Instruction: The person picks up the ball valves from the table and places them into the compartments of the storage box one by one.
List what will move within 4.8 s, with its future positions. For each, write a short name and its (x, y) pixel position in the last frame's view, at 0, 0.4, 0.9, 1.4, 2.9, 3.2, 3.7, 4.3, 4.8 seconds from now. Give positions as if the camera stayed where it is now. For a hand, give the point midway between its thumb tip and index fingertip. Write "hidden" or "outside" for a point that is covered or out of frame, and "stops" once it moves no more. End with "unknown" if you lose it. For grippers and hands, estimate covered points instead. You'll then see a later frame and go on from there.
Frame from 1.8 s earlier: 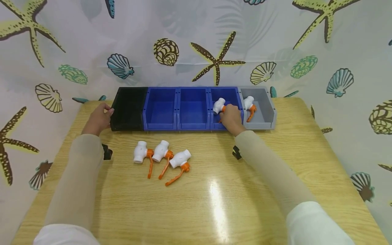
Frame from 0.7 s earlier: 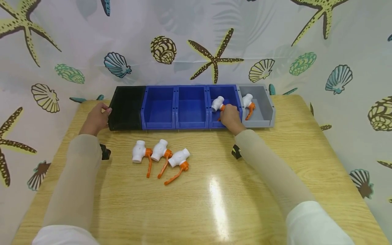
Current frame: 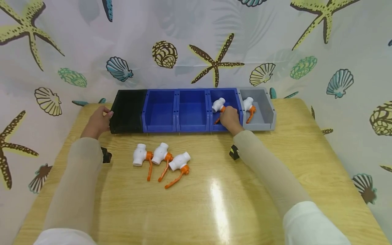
right hand: (222, 115) (222, 116) (222, 116) (223, 115) (191, 179) (187, 182) (186, 175) (190, 170) (192, 167)

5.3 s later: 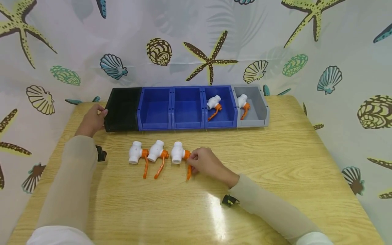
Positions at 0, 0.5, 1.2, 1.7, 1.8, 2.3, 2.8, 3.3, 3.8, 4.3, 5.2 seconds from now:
white ball valve with orange handle: (180, 154) (189, 130) (190, 105) (189, 102) (188, 102) (184, 102) (184, 103) stops
right hand: (190, 161) (197, 139) (196, 115) (195, 113) (194, 112) (192, 111) (189, 112) (189, 112) (189, 113) stops

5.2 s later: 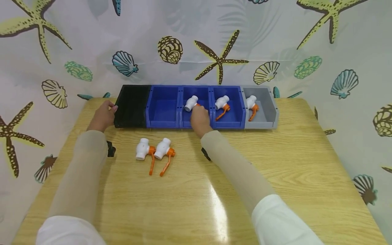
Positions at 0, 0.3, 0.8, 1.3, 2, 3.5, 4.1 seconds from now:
right hand: (195, 114) (195, 112) (190, 131) (201, 146) (273, 135) (270, 107) (273, 107)

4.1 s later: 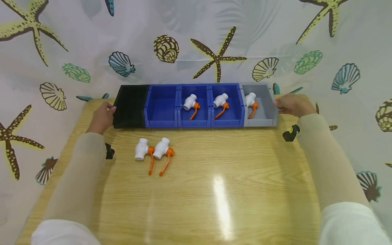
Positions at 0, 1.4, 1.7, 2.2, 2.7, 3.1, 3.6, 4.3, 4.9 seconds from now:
white ball valve with orange handle: (164, 150) (164, 150) (164, 150) (165, 150) (165, 149) (165, 149) (166, 148) (163, 129) (163, 109)
left hand: (119, 108) (168, 165) (169, 167) (170, 165) (168, 164) (167, 163) (168, 161) (165, 143) (165, 122)

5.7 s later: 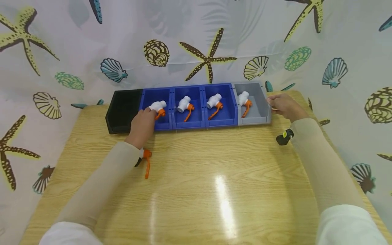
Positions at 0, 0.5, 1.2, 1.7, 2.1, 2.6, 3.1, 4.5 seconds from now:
left hand: (157, 119) (159, 118) (160, 117) (161, 120) (160, 121) (160, 121) (160, 121) (147, 154)

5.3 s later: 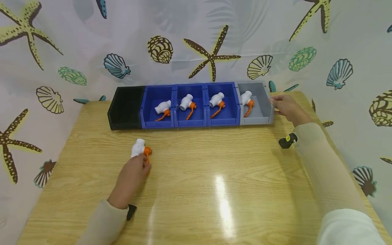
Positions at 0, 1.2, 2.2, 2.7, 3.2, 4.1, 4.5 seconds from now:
white ball valve with orange handle: (141, 150) (141, 150) (138, 148) (136, 148) (127, 135) (124, 111) (126, 110)
left hand: (152, 162) (144, 164) (142, 163) (140, 161) (133, 149) (129, 125) (131, 123)

